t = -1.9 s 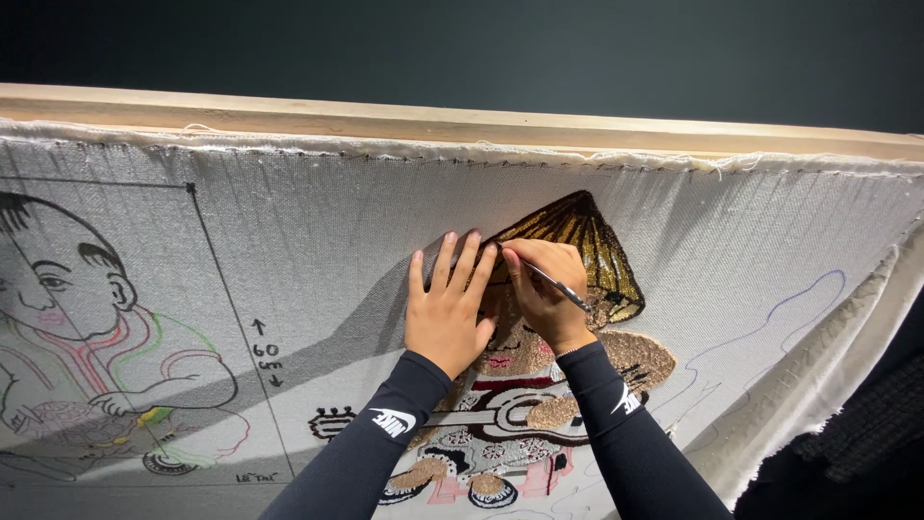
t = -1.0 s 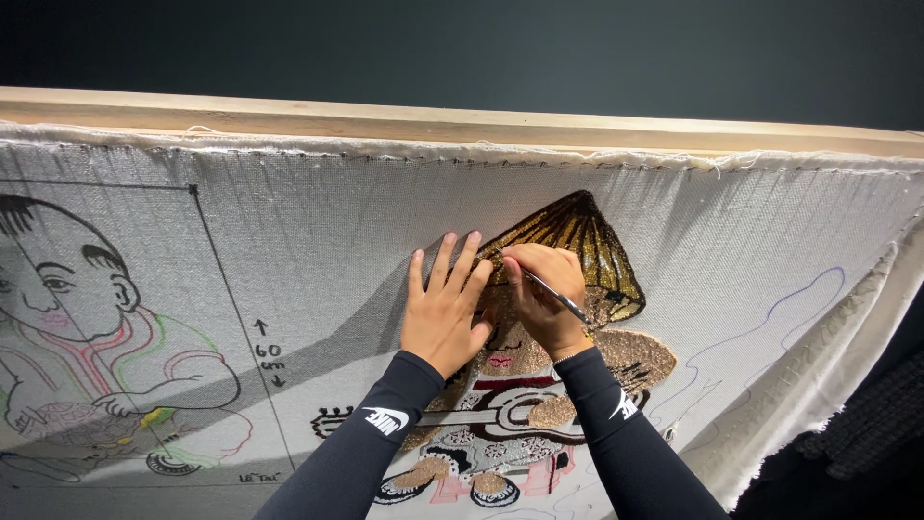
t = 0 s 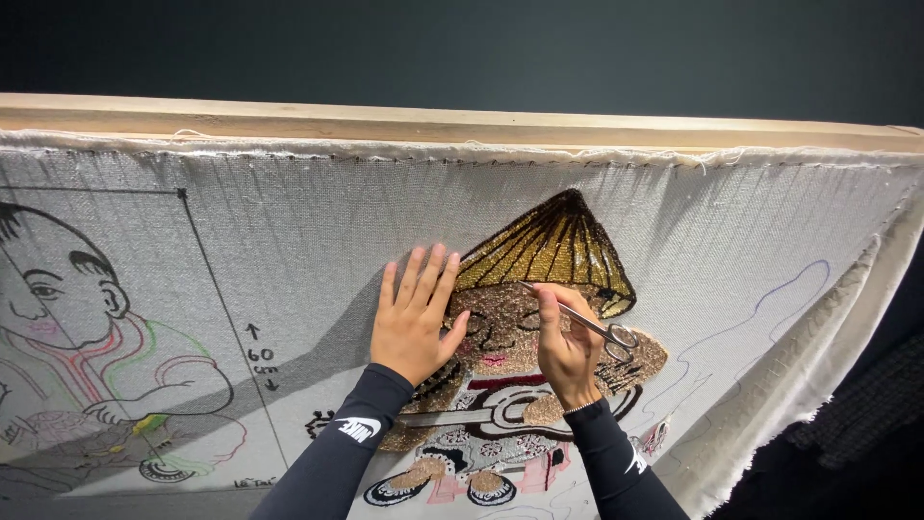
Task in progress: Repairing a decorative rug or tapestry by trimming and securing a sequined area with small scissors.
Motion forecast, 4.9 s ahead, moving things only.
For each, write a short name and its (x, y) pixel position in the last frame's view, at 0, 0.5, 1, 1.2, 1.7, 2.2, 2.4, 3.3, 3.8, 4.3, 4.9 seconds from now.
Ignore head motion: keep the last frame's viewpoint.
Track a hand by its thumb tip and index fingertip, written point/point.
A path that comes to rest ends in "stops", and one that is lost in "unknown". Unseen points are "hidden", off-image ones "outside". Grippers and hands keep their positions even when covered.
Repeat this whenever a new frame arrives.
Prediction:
small silver scissors: (580, 319) (595, 341) (568, 375) (567, 378) (583, 388) (577, 396) (577, 398) (605, 419) (614, 424) (618, 420) (625, 407)
left hand: (465, 313)/(453, 256) (423, 335)/(376, 284) (424, 351)/(377, 300) (435, 349)/(401, 294) (422, 362)/(391, 308) (442, 359)/(416, 304) (446, 339)/(426, 282) (521, 332)/(517, 265) (531, 329)/(540, 262) (532, 310)/(538, 257) (539, 248)/(529, 247)
right hand: (545, 300)/(536, 292) (565, 322)/(551, 318) (544, 363)/(543, 358) (541, 369)/(536, 358) (565, 375)/(555, 369) (557, 384)/(547, 379) (557, 387)/(549, 382) (579, 405)/(573, 396) (590, 409)/(583, 401) (595, 407)/(587, 400) (600, 393)/(594, 386)

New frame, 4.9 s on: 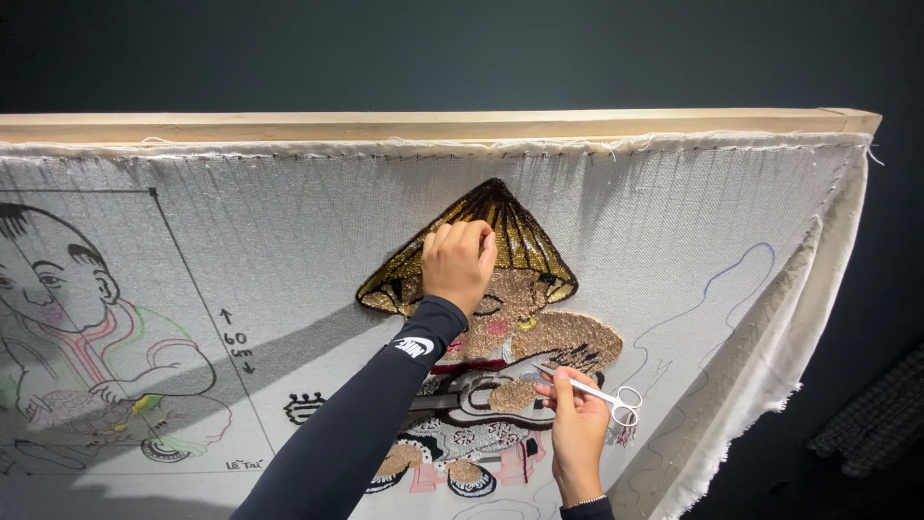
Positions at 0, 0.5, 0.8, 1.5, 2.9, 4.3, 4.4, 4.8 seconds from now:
small silver scissors: (586, 389) (589, 275) (570, 256) (573, 257) (533, 267) (538, 269) (537, 270) (530, 270)
left hand: (491, 236)/(484, 237) (489, 257)/(482, 255) (490, 239)/(482, 237) (488, 249)/(481, 247) (472, 249)/(464, 248) (463, 271)/(463, 264) (471, 270)/(463, 266) (477, 249)/(468, 243)
right hand: (562, 375)/(559, 370) (556, 263)/(556, 255) (535, 245)/(537, 237) (538, 245)/(541, 239) (503, 253)/(505, 244) stops

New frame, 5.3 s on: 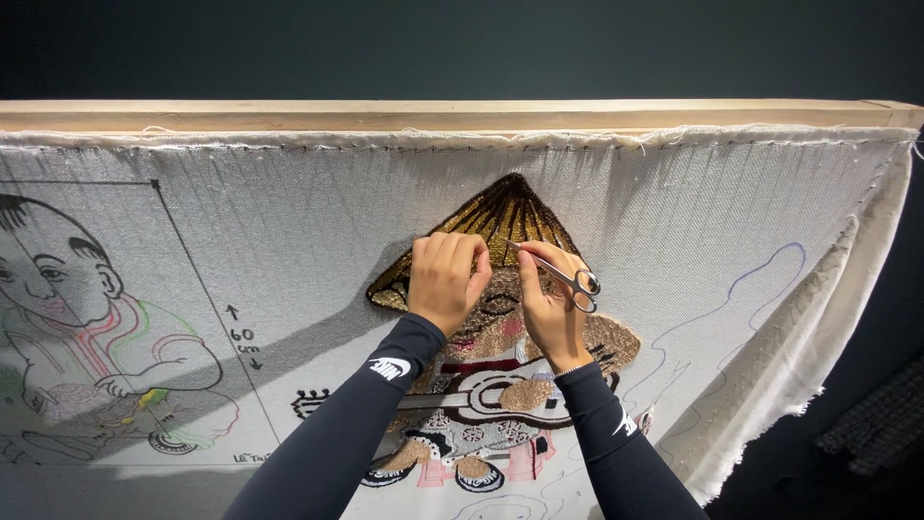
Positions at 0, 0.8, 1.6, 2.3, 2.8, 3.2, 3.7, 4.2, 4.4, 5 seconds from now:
small silver scissors: (552, 270) (544, 268) (530, 260) (531, 263) (536, 265) (529, 261) (537, 262) (533, 260) (541, 259) (548, 269)
left hand: (486, 256)/(478, 253) (481, 282)/(480, 256) (481, 281)/(483, 236) (482, 287)/(487, 238) (480, 287)/(486, 240) (480, 286)/(485, 237) (479, 287)/(485, 237) (486, 284)/(488, 234) (488, 285)/(489, 234) (487, 295)/(491, 244)
right hand: (522, 256)/(527, 247) (513, 256)/(514, 244) (501, 242)/(501, 232) (502, 250)/(501, 242) (506, 250)/(506, 242) (499, 245)/(501, 236) (507, 247)/(507, 236) (504, 242)/(504, 232) (506, 245)/(508, 235) (514, 252)/(514, 244)

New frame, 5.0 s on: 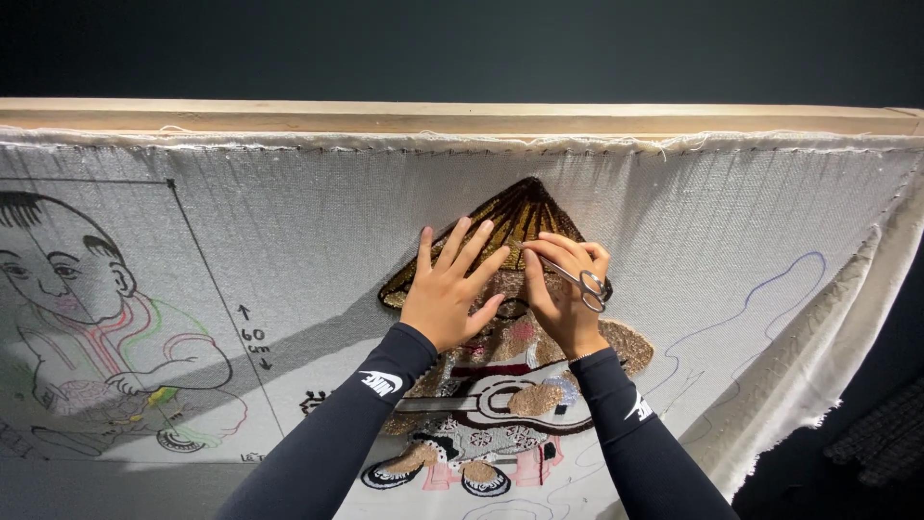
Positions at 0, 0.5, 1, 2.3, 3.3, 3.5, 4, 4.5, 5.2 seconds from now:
small silver scissors: (563, 273) (547, 271) (537, 253) (531, 246) (528, 244) (529, 243) (536, 245) (534, 243) (525, 249)
left hand: (499, 297)/(505, 246) (449, 285)/(433, 230) (475, 281)/(474, 225) (478, 279)/(481, 214) (478, 278)/(482, 215) (477, 278)/(482, 215) (480, 279)/(485, 218) (481, 285)/(485, 226) (474, 288)/(480, 227)
right hand: (528, 255)/(529, 247) (511, 249)/(512, 236) (503, 234)/(503, 223) (496, 223)/(496, 212) (492, 221)/(492, 211) (493, 220)/(493, 212) (498, 224)/(498, 214) (499, 223)/(499, 213) (489, 230)/(491, 222)

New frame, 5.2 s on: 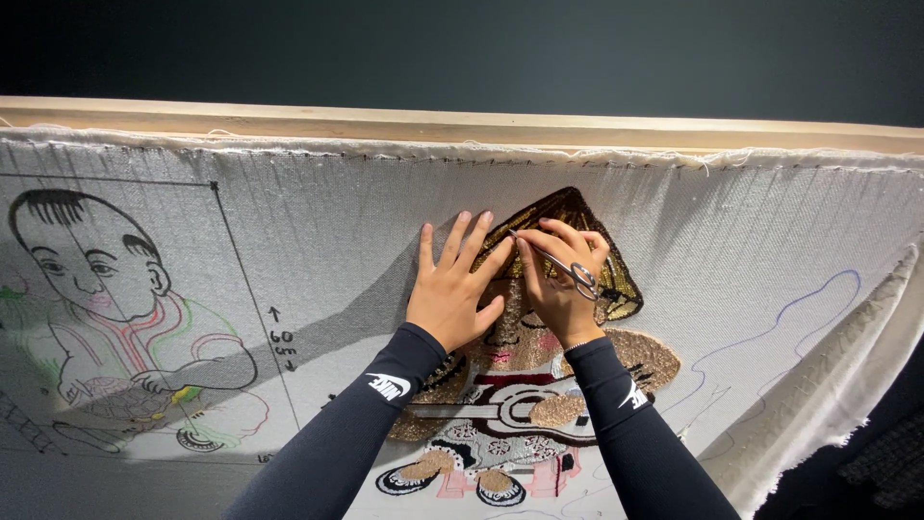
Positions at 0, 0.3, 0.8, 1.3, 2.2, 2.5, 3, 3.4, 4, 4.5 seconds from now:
left hand: (501, 299)/(509, 238) (500, 295)/(503, 233) (500, 294)/(504, 231) (499, 293)/(504, 231) (496, 292)/(490, 227) (495, 293)/(489, 227) (493, 293)/(495, 229) stops

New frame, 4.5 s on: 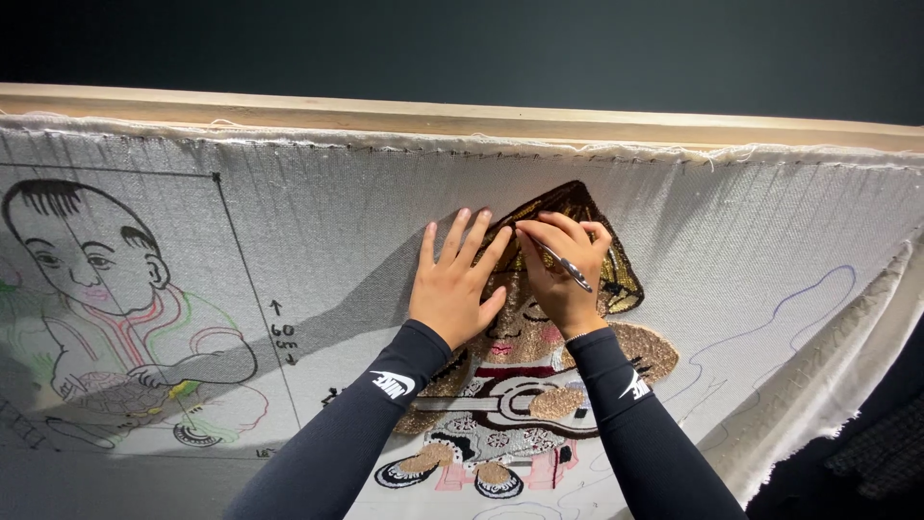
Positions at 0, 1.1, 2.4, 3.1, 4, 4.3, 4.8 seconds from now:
small silver scissors: (554, 257) (562, 260) (548, 273) stops
left hand: (503, 289)/(507, 226) (502, 298)/(505, 239) (485, 303)/(491, 244) stops
right hand: (519, 236)/(520, 225) (526, 237)/(525, 232) (512, 254)/(513, 245) stops

